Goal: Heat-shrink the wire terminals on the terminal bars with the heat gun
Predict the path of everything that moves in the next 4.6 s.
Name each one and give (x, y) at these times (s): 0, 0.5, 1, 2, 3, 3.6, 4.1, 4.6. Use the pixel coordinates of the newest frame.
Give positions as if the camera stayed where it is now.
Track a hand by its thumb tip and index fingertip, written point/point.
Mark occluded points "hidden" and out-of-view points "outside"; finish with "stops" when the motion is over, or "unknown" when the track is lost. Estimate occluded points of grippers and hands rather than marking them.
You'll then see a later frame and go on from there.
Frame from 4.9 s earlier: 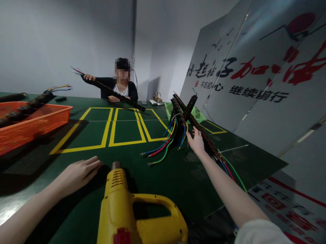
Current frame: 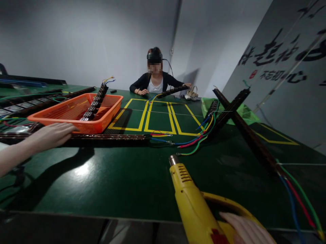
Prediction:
yellow heat gun: hidden (168, 204) (158, 187) (179, 195) (179, 194) (172, 192) (159, 191) (183, 197)
long black terminal bar with copper rails and colored wires: (64, 140) (79, 139) (77, 140) (80, 142) stops
left hand: (73, 135)/(79, 132) (148, 141)/(150, 137) (147, 142)/(149, 137) (147, 144)/(149, 140) stops

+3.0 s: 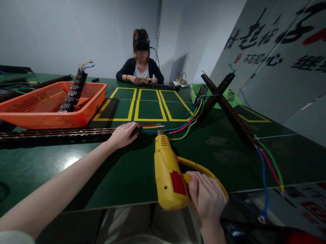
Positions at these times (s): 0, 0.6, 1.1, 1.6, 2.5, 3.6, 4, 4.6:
yellow heat gun: (172, 175) (166, 174) (153, 175) (177, 177) (157, 178) (183, 178) (166, 179) (157, 180)
right hand: (194, 177)/(185, 174) (187, 178)/(179, 175) (174, 179)/(168, 176) (198, 178)/(192, 177) (185, 183)/(181, 181) (211, 183)/(204, 181) (195, 184)/(190, 181) (186, 184)/(182, 182)

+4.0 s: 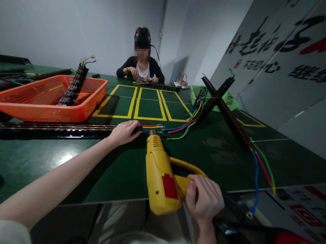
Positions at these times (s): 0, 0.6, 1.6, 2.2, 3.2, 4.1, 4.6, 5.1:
yellow heat gun: (164, 176) (155, 178) (159, 178) (153, 185) (177, 176) (154, 182) (170, 176) (154, 181)
left hand: (141, 132)/(139, 128) (137, 126)/(138, 124) (146, 127)/(142, 131) unknown
right hand: (192, 182)/(187, 180) (183, 182)/(179, 180) (187, 182)/(183, 178) (183, 188)/(178, 182) (206, 186)/(198, 181) (185, 186)/(178, 181) (200, 185)/(193, 181) (182, 185)/(178, 180)

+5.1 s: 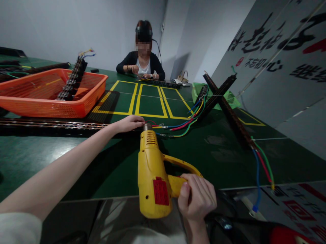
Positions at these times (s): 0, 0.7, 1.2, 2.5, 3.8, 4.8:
yellow heat gun: (156, 178) (173, 172) (158, 176) (159, 176) (175, 170) (146, 177)
long black terminal bar with copper rails and colored wires: (60, 128) (59, 127) (58, 128) (60, 128) (67, 129) (66, 129)
right hand: (186, 182)/(180, 177) (202, 180)/(195, 177) (188, 181)/(182, 177) (190, 183)/(184, 179) (198, 180)/(195, 174) (159, 192)/(160, 174)

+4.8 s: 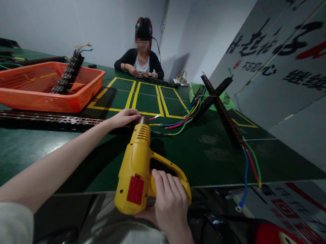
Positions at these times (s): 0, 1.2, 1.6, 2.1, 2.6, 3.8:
yellow heat gun: (139, 172) (147, 167) (134, 174) (153, 162) (139, 169) (152, 162)
right hand: (150, 187)/(152, 170) (150, 186)/(159, 167) (148, 187)/(148, 171) (147, 189)/(166, 163) (138, 194)/(153, 169) (143, 196)/(165, 164)

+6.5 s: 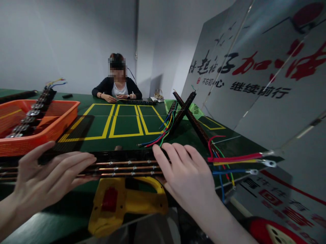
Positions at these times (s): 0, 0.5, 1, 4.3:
long black terminal bar with copper rails and colored wires: (92, 167) (102, 163) (129, 89) (203, 126)
left hand: (86, 170)/(93, 156) (114, 178)/(137, 162) unknown
right hand: (164, 164)/(155, 147) (203, 200)/(198, 177) (194, 192)/(199, 171) unknown

